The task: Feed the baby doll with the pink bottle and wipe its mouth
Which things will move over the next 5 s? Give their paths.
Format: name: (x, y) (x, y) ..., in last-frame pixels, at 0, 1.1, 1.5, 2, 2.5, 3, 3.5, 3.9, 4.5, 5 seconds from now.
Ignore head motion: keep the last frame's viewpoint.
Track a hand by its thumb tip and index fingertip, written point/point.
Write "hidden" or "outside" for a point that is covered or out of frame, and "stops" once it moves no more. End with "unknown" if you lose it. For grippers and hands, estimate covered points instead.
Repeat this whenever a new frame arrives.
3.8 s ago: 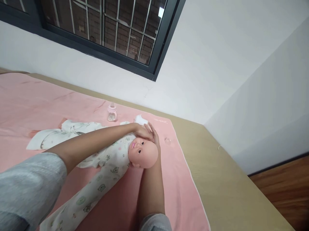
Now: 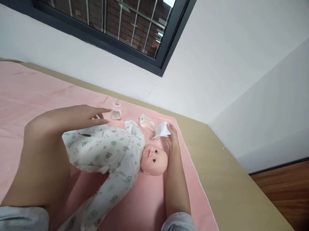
white wipe: (162, 130) (150, 142) (145, 150) (145, 149) (146, 146) (145, 149) (147, 154) (146, 155) (145, 151) (146, 143)
left hand: (106, 120)/(111, 111) (154, 142)/(155, 142) (143, 152)/(136, 148) (143, 149)/(138, 149) (144, 146)/(139, 147) (145, 140)/(144, 145) (146, 148)/(142, 153) (147, 147)/(142, 152) (147, 144)/(144, 146) (144, 140)/(140, 143)
right hand: (167, 124)/(167, 125) (151, 133)/(152, 127) (160, 126)/(159, 124) (156, 133)/(155, 131) stops

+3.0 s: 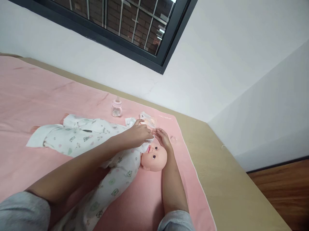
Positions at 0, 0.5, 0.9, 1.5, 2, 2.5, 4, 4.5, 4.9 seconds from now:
white wipe: (145, 146) (147, 151) (147, 151) (145, 148) (146, 140) (146, 150) (146, 148) (147, 126) (143, 126)
left hand: (146, 137)/(144, 141) (147, 145)/(142, 149) (147, 144)/(143, 148) (148, 141)/(145, 143) (145, 136)/(141, 140) (143, 147)/(139, 149) (147, 140)/(142, 144) (143, 129)/(146, 133) (135, 122)/(141, 124)
right hand: (157, 130)/(157, 128) (157, 130)/(157, 129) (157, 130)/(157, 129) (157, 130)/(157, 129) (157, 130)/(156, 129) (157, 130)/(156, 129) (157, 131)/(156, 129) (158, 127)/(156, 120) (146, 128)/(149, 126)

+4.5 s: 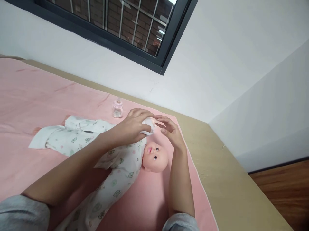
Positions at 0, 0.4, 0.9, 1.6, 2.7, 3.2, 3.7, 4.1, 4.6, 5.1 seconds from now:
white wipe: (148, 126) (144, 127) (157, 130) (150, 115) (149, 119) stops
pink baby bottle: (118, 108) (118, 108) (118, 108) (118, 108) (118, 108) (118, 108) (118, 108) (118, 108) (119, 108) (123, 102)
left hand: (144, 130)/(147, 134) (136, 123)/(142, 125) (125, 105)/(131, 104) (120, 103)/(126, 104) (103, 118)/(113, 116) (111, 123)/(112, 117) (98, 118)/(108, 112) (112, 107)/(110, 94) (120, 110)/(116, 95) (125, 105)/(118, 87)
right hand: (159, 128)/(157, 121) (147, 129)/(150, 127) (161, 124)/(163, 121) (154, 115)/(154, 113) (162, 129)/(164, 127) (165, 131)/(166, 129) (166, 132)/(166, 130) (178, 136)/(178, 132) (172, 140)/(181, 134) (175, 132)/(181, 129)

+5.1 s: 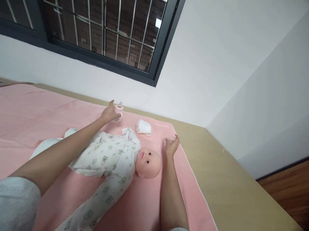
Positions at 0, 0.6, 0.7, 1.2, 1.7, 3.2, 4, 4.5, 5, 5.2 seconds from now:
pink baby bottle: (118, 112) (142, 126) (141, 129) (141, 128) (166, 132) (167, 140) stops
clear bottle cap: (171, 141) (163, 121) (156, 123) (151, 125) (176, 126) (173, 134) stops
left hand: (120, 115)/(114, 100) (141, 133)/(139, 111) (141, 134)/(141, 112) (143, 133)/(142, 115) (150, 170)/(158, 162) outside/(131, 221) stops
right hand: (169, 138)/(175, 134) (157, 123)/(168, 112) (152, 124)/(163, 113) (136, 128)/(154, 117) (166, 127)/(179, 121) (166, 138)/(176, 130) (173, 150)/(170, 146) unknown

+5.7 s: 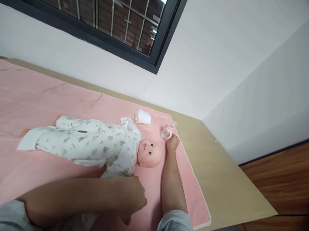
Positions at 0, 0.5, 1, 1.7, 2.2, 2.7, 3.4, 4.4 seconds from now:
pink baby bottle: (167, 132) (167, 132) (167, 132) (167, 132) (163, 123) (143, 122) (140, 124) (139, 124)
clear bottle cap: (173, 125) (173, 125) (173, 126) (174, 126) (176, 117) (156, 116) (149, 121) (149, 122)
left hand: (126, 220)/(135, 207) (133, 208)/(138, 200) (131, 188)/(130, 198) (143, 192)/(141, 200) (150, 142)/(157, 142) (145, 128)/(145, 110) (137, 130)/(141, 120) (132, 131)/(139, 123)
right hand: (171, 138)/(170, 134) (178, 131)/(179, 127) (171, 126)/(176, 123) (169, 126)/(176, 122) (171, 119)/(179, 112) (149, 121)/(158, 106) (143, 124)/(151, 113) (145, 124)/(150, 113)

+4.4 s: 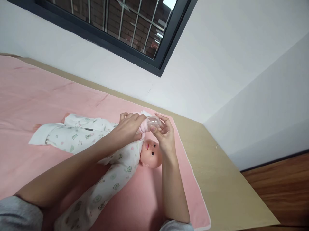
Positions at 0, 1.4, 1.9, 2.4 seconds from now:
pink baby bottle: (144, 125) hidden (118, 109) (116, 109)
clear bottle cap: (154, 123) (168, 136) stops
right hand: (151, 125)/(156, 115) (166, 133)/(172, 130) (168, 132)/(171, 130) (170, 132)/(170, 128)

